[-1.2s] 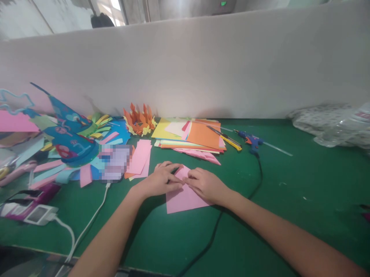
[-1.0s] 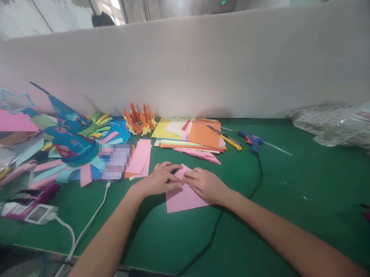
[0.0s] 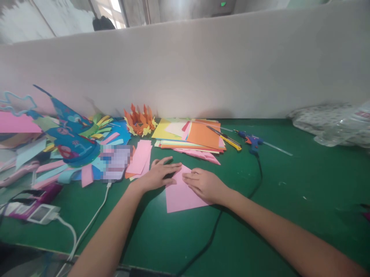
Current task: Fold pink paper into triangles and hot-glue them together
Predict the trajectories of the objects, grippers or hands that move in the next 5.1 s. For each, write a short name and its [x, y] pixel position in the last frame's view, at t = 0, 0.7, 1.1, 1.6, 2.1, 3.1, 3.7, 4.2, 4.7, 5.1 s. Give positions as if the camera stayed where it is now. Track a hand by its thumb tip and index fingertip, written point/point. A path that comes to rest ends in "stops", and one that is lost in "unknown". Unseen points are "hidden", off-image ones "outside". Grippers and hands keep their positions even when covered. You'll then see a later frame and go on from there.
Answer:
left hand: [176, 182]/[183, 167] [176, 172]/[184, 166] [170, 182]/[176, 176] [178, 177]/[179, 176] [183, 185]/[180, 177] [183, 176]/[189, 174] [182, 177]/[188, 173] [182, 177]/[188, 172] stops
right hand: [189, 184]/[181, 180] [189, 183]/[182, 180] [189, 183]/[181, 181] [189, 184]/[181, 181] [187, 185]/[186, 176] [196, 167]/[191, 166] [196, 172]/[192, 174] stops

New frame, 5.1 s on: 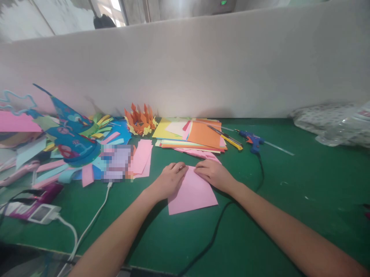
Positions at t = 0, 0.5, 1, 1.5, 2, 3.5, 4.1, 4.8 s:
left hand: [184, 176]/[190, 169] [183, 178]/[190, 169] [183, 179]/[190, 170] [183, 179]/[191, 170] [182, 179]/[190, 171] [181, 176]/[185, 167] [182, 175]/[185, 169] [185, 184]/[185, 167]
right hand: [198, 171]/[194, 173] [197, 171]/[193, 174] [198, 173]/[193, 173] [197, 172]/[192, 172] [206, 167]/[202, 173] [193, 173]/[188, 171] [193, 174]/[197, 180] [191, 177]/[184, 168]

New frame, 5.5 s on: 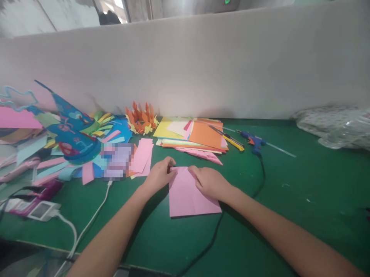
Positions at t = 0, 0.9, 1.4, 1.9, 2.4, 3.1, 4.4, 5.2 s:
left hand: [173, 171]/[174, 167] [178, 173]/[182, 174] [176, 176]/[183, 176] [176, 177]/[181, 178] [173, 173]/[178, 176] [176, 172]/[175, 174] [173, 175]/[175, 180] [176, 177]/[182, 180]
right hand: [198, 177]/[193, 174] [197, 177]/[189, 169] [196, 178]/[187, 169] stops

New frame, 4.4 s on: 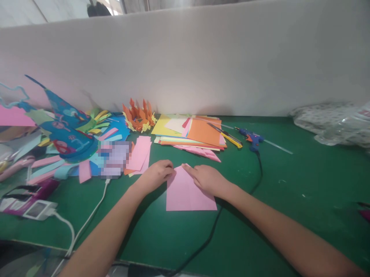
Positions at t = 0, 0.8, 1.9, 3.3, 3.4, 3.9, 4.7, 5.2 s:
pink paper sheet: [188, 189] [189, 189] [188, 189] [188, 190] [189, 190] [191, 192] [192, 180] [193, 176]
left hand: [171, 172]/[173, 177] [174, 175]/[180, 177] [175, 172]/[170, 171] [181, 180]/[174, 184] [181, 181]/[174, 184] [181, 178]/[182, 181] [176, 169]/[175, 176] [181, 183]/[180, 186]
right hand: [194, 176]/[184, 166] [194, 175]/[184, 166] [195, 176]/[185, 165] [194, 175]/[185, 166] [194, 175]/[186, 165] [193, 169]/[186, 162] [183, 204]/[173, 187] [189, 203]/[196, 204]

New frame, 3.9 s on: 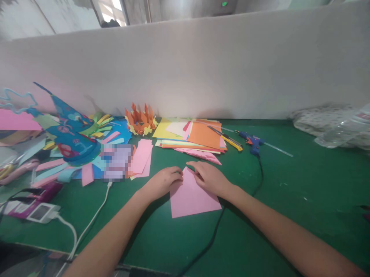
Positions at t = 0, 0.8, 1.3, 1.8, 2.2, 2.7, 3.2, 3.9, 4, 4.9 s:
pink paper sheet: [193, 195] [193, 183] [194, 179] [187, 179] [186, 178] [188, 178] [187, 178] [187, 178] [187, 179] [186, 183]
left hand: [182, 181]/[183, 184] [177, 171]/[176, 179] [182, 186]/[181, 189] [181, 190]/[177, 189] [187, 197]/[188, 180] [187, 194]/[193, 182] [185, 193]/[197, 182] [192, 196]/[196, 181] [192, 197]/[197, 182] [192, 199]/[186, 170]
right hand: [194, 172]/[187, 165] [184, 206]/[174, 189] [191, 205]/[197, 207] [190, 202]/[188, 193] [190, 197]/[186, 172] [191, 184]/[188, 160] [198, 175]/[193, 161] [197, 166]/[197, 151] [197, 166]/[194, 157] [190, 177]/[184, 178]

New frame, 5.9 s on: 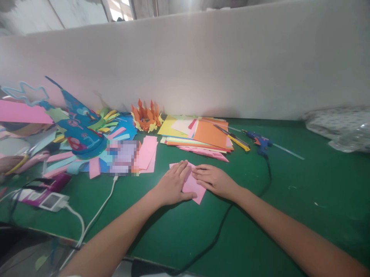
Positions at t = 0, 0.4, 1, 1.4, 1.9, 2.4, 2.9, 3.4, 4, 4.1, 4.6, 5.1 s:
left hand: [197, 197]/[192, 168] [197, 197]/[192, 167] [197, 197]/[191, 166] [198, 198]/[193, 169] [197, 197]/[194, 170] [197, 197]/[193, 170] [197, 198]/[194, 170] [197, 197]/[193, 170] [194, 179]/[194, 175] [194, 180]/[194, 177] stops
right hand: [198, 181]/[188, 177] [198, 182]/[188, 177] [198, 182]/[188, 177] [198, 181]/[189, 178] [198, 169]/[192, 169] [199, 174]/[192, 170] [197, 182]/[193, 181] [198, 183]/[192, 180] [198, 182]/[193, 181] [199, 181]/[194, 180] [203, 170]/[198, 173] [218, 171]/[211, 178]

